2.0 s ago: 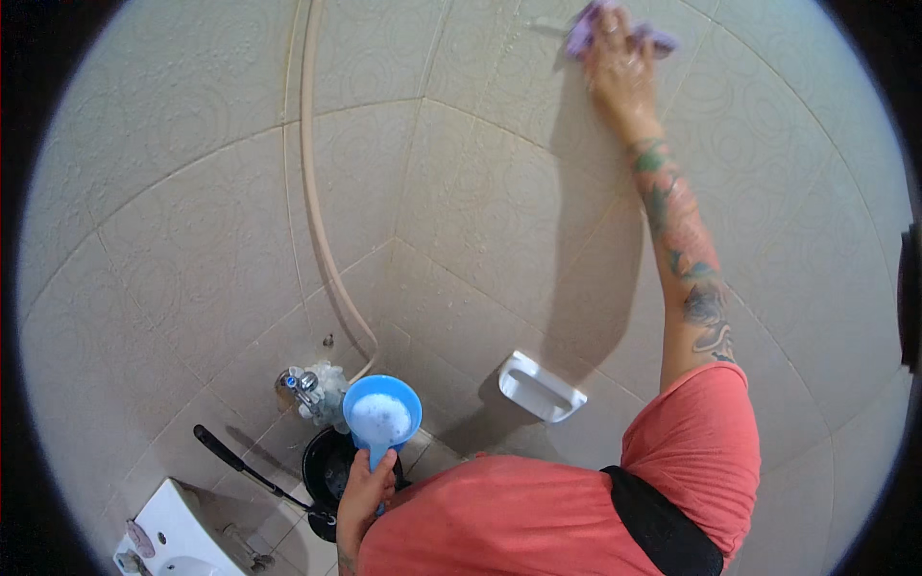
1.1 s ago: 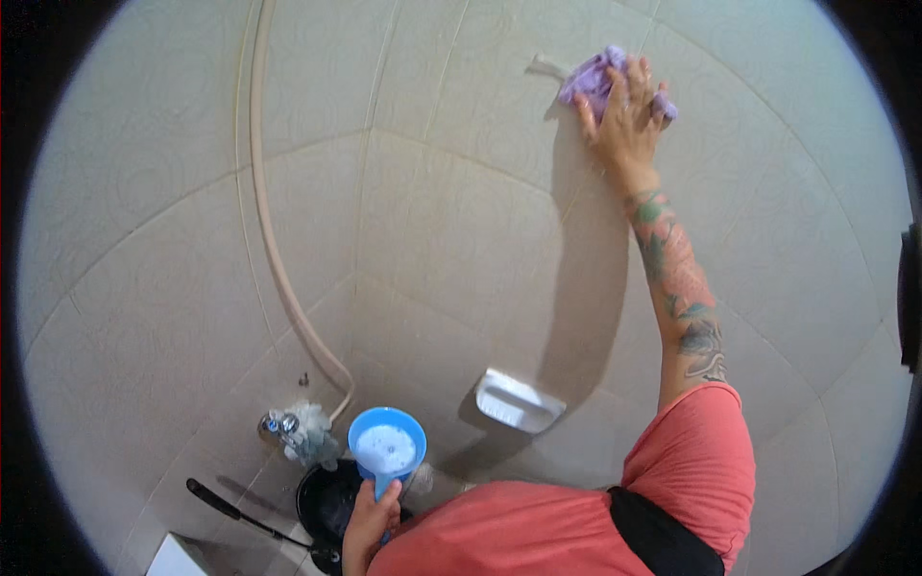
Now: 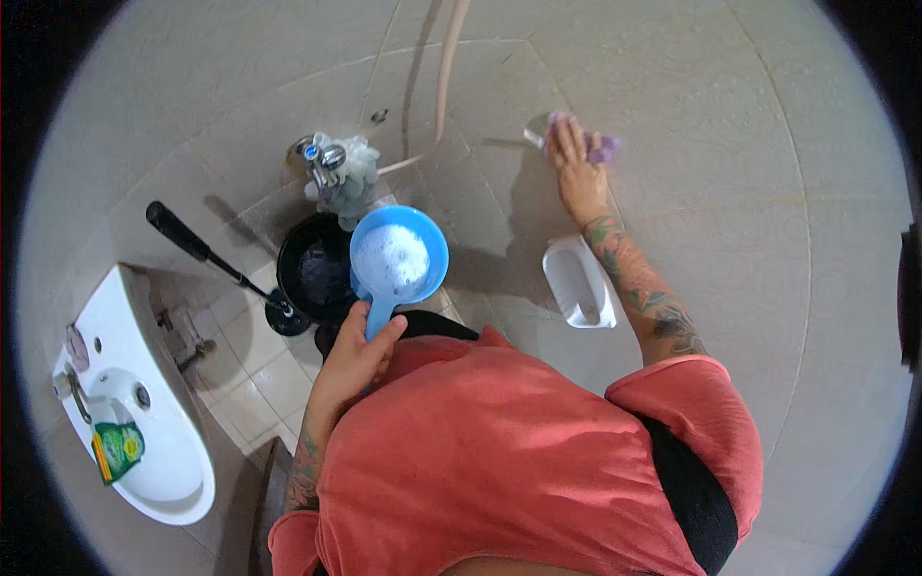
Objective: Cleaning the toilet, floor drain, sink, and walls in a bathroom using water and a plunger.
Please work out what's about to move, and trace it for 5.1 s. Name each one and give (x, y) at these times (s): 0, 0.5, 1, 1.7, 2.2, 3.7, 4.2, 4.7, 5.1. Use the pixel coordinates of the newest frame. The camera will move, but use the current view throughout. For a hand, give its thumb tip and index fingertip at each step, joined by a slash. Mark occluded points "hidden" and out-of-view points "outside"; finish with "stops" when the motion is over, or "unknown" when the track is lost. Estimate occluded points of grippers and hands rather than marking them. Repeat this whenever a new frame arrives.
purple cleaning cloth: (575, 140) (567, 101) (522, 83) (525, 159) (533, 228) (798, 235) hidden (878, 418) (802, 474)
blue plastic water dipper: (398, 256) (388, 249) (386, 244) (380, 253) (431, 280) (493, 324) (504, 306) (518, 305) (524, 319)
left hand: (401, 318)/(392, 313) (398, 313)/(387, 305) (400, 306)/(387, 304) (386, 315)/(376, 314) (415, 337)/(402, 324) (462, 367)/(449, 357) (474, 338)/(458, 337) (483, 331)/(474, 327) (494, 343)/(482, 324)
right hand: (563, 167)/(554, 133) (549, 126)/(546, 96) (510, 103)/(504, 79) (516, 177)/(512, 156) (539, 251)/(532, 227) (762, 212)/(788, 190) unknown

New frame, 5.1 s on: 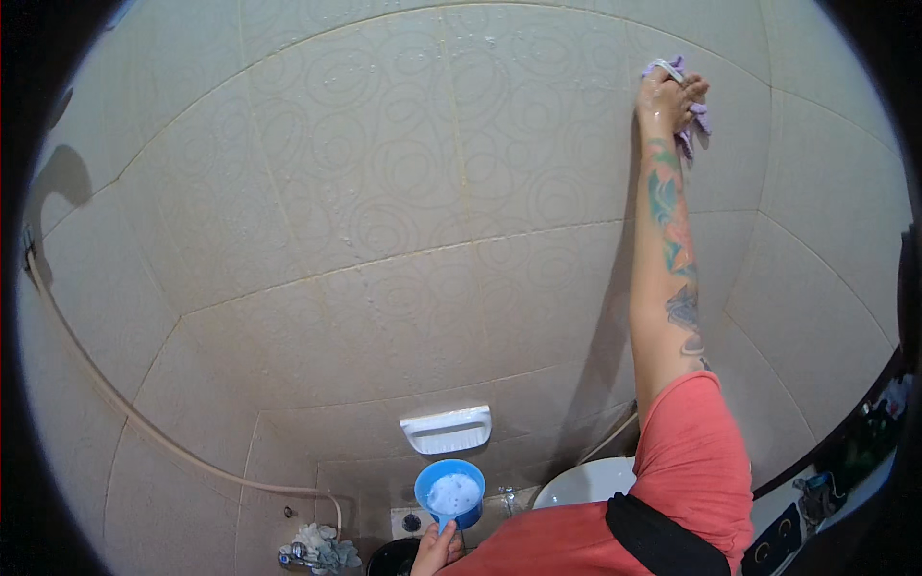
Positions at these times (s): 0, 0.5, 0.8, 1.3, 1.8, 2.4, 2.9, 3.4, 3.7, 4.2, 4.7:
purple cleaning cloth: (681, 101) (307, 99) (364, 118) (648, 161) (382, 253) (539, 264) (518, 301) (436, 384) (461, 396) (644, 303) (630, 134)
blue plastic water dipper: (449, 491) (434, 503) (415, 509) (420, 503) (415, 508) (395, 524) (384, 541) (378, 548) (388, 538) (451, 540) (587, 474)
left hand: (447, 525)/(447, 521) (441, 533)/(444, 538) (422, 541)/(426, 546) (422, 535)/(424, 540) (412, 542)/(416, 550) (394, 555)/(397, 564) outside outside outside (448, 573)/outside (585, 516)/(584, 526)
right hand: (666, 65)/(700, 77) (265, 150)/(258, 95) (332, 155)/(329, 114) (622, 133)/(659, 121) (367, 289)/(344, 249) (495, 250)/(544, 227) (478, 312)/(503, 276) (407, 382)/(438, 364) (436, 405)/(447, 377) (622, 303)/(658, 284) (595, 163)/(609, 106)

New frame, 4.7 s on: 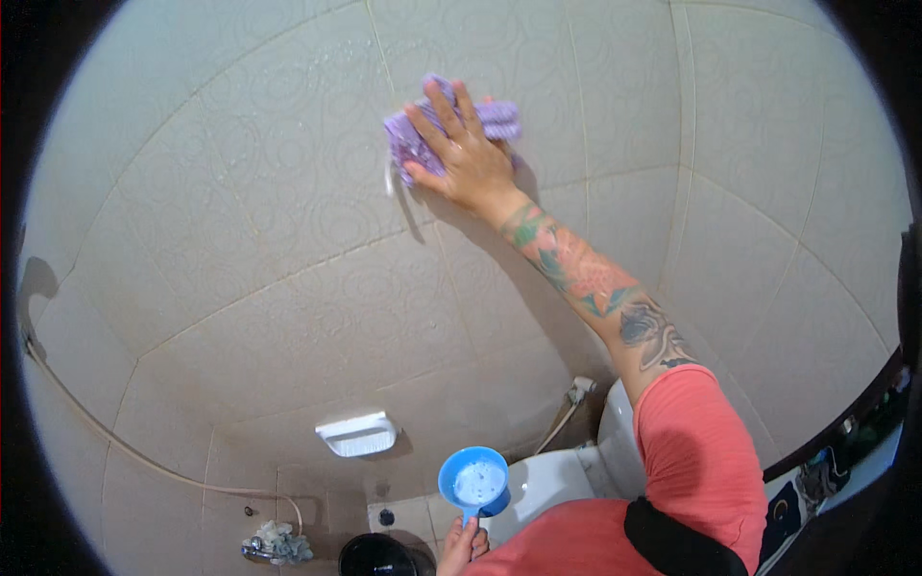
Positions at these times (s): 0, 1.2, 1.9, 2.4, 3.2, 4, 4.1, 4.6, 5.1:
purple cleaning cloth: (444, 131) (581, 125) (542, 237) (516, 298) (546, 344) (457, 506) (483, 495) (759, 238) (741, 272)
blue plastic water dipper: (474, 480) (481, 467) (477, 479) (480, 488) (446, 504) (452, 507) (480, 498) (595, 459) (614, 443)
left hand: (472, 521)/(475, 531) (476, 507)/(478, 517) (474, 522)/(478, 531) (480, 528)/(484, 536) (442, 544)/(444, 550) (439, 547)/(434, 547) (461, 539)/(458, 539) (579, 500)/(576, 499) (603, 485)/(598, 484)
right hand: (410, 173)/(407, 110) (547, 145)/(568, 97) (512, 261)/(526, 215) (480, 314)/(501, 278) (538, 338)/(562, 341) (456, 527)/(448, 519) (480, 516)/(477, 512) (765, 263)/(752, 242) (728, 303)/(721, 298)

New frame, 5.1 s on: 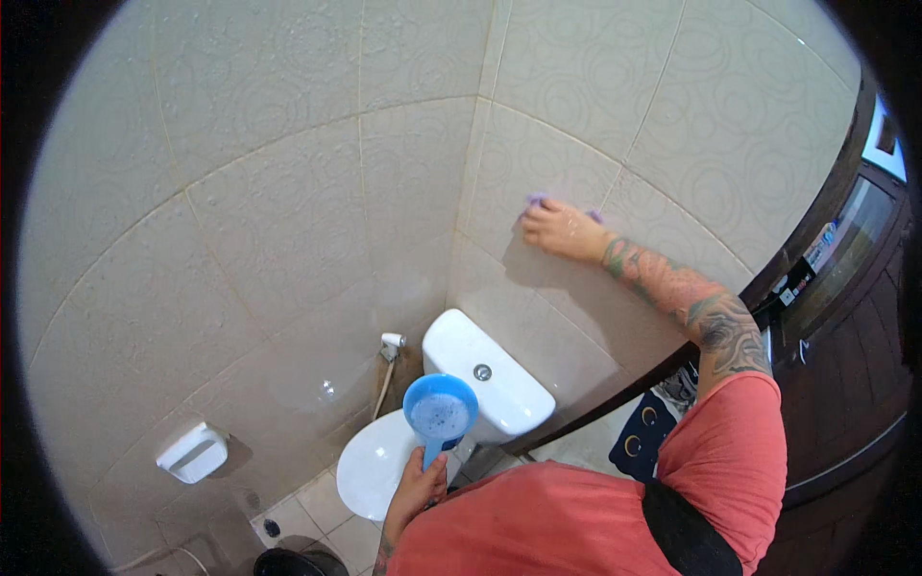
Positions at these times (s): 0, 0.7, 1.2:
purple cleaning cloth: (555, 209) (545, 18) outside
blue plastic water dipper: (441, 409) (399, 407) (387, 408)
left hand: (444, 456)/(440, 455) (407, 450)/(403, 451) (398, 450)/(395, 455)
right hand: (542, 242)/(533, 238) (535, 30)/(519, 20) outside

